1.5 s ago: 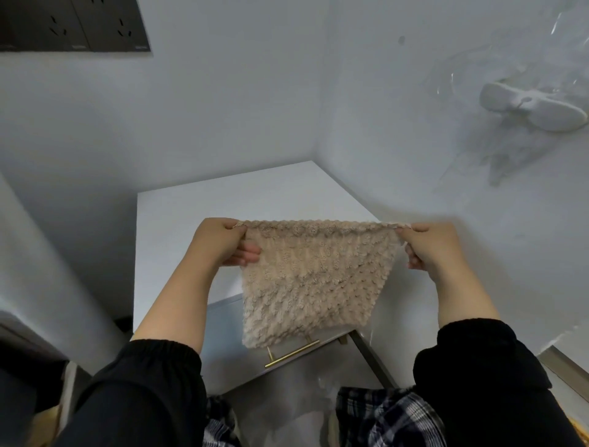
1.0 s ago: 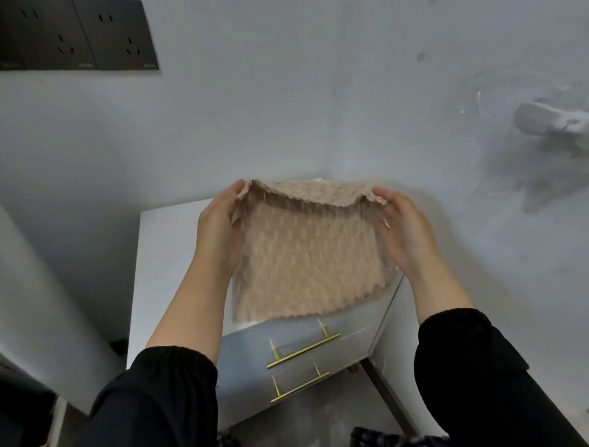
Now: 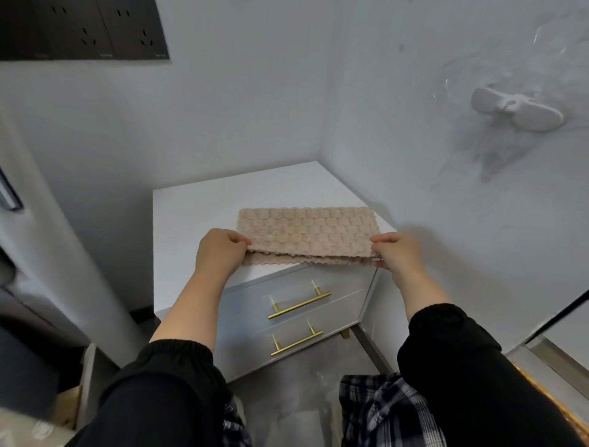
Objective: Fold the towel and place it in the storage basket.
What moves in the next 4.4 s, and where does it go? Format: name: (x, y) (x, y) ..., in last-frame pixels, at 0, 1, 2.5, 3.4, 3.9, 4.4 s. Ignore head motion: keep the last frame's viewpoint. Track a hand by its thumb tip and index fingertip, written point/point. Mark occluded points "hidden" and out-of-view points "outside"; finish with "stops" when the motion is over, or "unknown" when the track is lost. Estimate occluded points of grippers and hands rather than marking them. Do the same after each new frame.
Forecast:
beige textured towel: (309, 234) (330, 270) (312, 277) (307, 240) (308, 257) (308, 260)
left hand: (236, 245)/(252, 242) (314, 237)/(312, 247) (298, 229)/(298, 231) (272, 186)/(284, 184) (277, 225)/(284, 221) (284, 224)/(278, 230)
right hand: (375, 249)/(369, 241) (370, 220)/(370, 214) (343, 236)/(347, 243) (341, 185)/(328, 188) (335, 216)/(332, 213) (327, 232)/(333, 205)

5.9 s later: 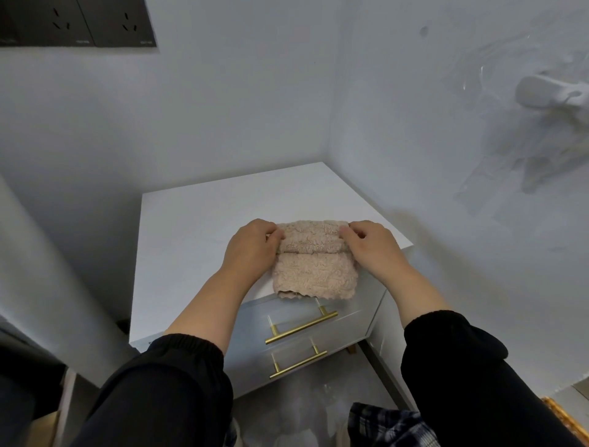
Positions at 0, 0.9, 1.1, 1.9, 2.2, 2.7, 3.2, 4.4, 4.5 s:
beige textured towel: (315, 259) (315, 241) (319, 248) (321, 254) (321, 244) (346, 244) (445, 271) outside outside
left hand: (279, 228)/(278, 243) (268, 241)/(282, 225) (278, 247)/(288, 238) (308, 254)/(285, 251) (309, 247)/(288, 239) (336, 243)/(328, 233) (430, 280)/(427, 262) outside outside
right hand: (342, 230)/(348, 249) (354, 240)/(344, 222) (346, 254)/(343, 233) (339, 256)/(350, 244) (337, 239)/(344, 228) (362, 231)/(363, 226) (466, 252)/(477, 263) outside outside

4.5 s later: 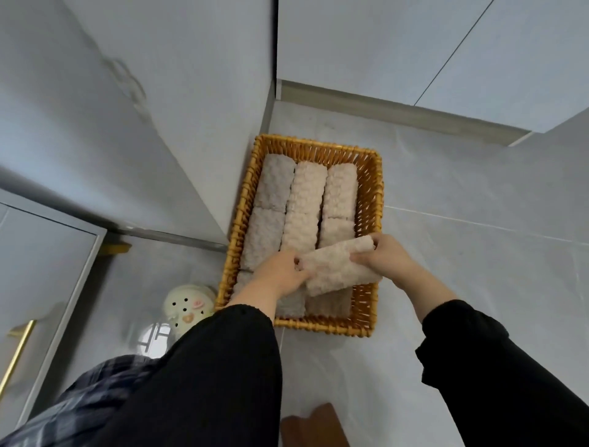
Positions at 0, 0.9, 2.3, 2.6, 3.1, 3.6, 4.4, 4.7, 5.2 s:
beige textured towel: (339, 265) (327, 299) (322, 299) stops
left hand: (316, 267)/(305, 261) (289, 311)/(286, 292) (272, 269)/(267, 235) (271, 269)/(268, 237) (272, 262)/(269, 232) (272, 268)/(267, 235) (266, 283)/(257, 250) (259, 285)/(267, 276) (257, 305)/(260, 311)
right hand: (347, 255)/(354, 249) (320, 308)/(316, 305) (304, 250)/(301, 232) (292, 256)/(297, 242) (292, 223)/(297, 201) (282, 201)/(285, 179) (266, 225)/(271, 202) (275, 242)/(277, 235) (293, 302)/(280, 308)

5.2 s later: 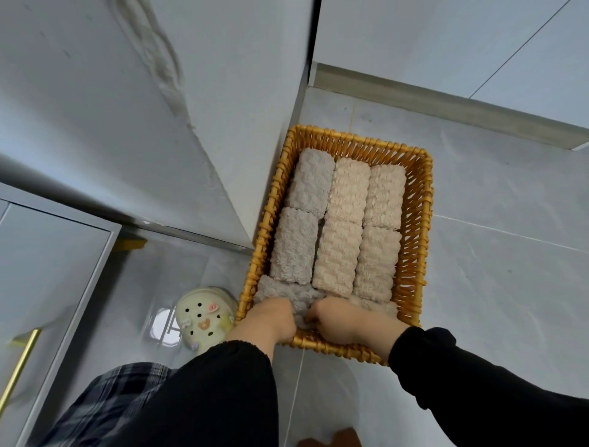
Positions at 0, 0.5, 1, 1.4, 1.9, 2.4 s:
left hand: (281, 320)/(283, 326) (299, 271)/(308, 250) (301, 268)/(311, 240) (335, 225)/(336, 181) (343, 210)/(338, 152) (319, 237)/(306, 209)
right hand: (320, 319)/(305, 322) (340, 256)/(334, 238) (321, 246)/(331, 220) (367, 223)/(379, 196) (371, 204)/(390, 172) (366, 217)/(389, 199)

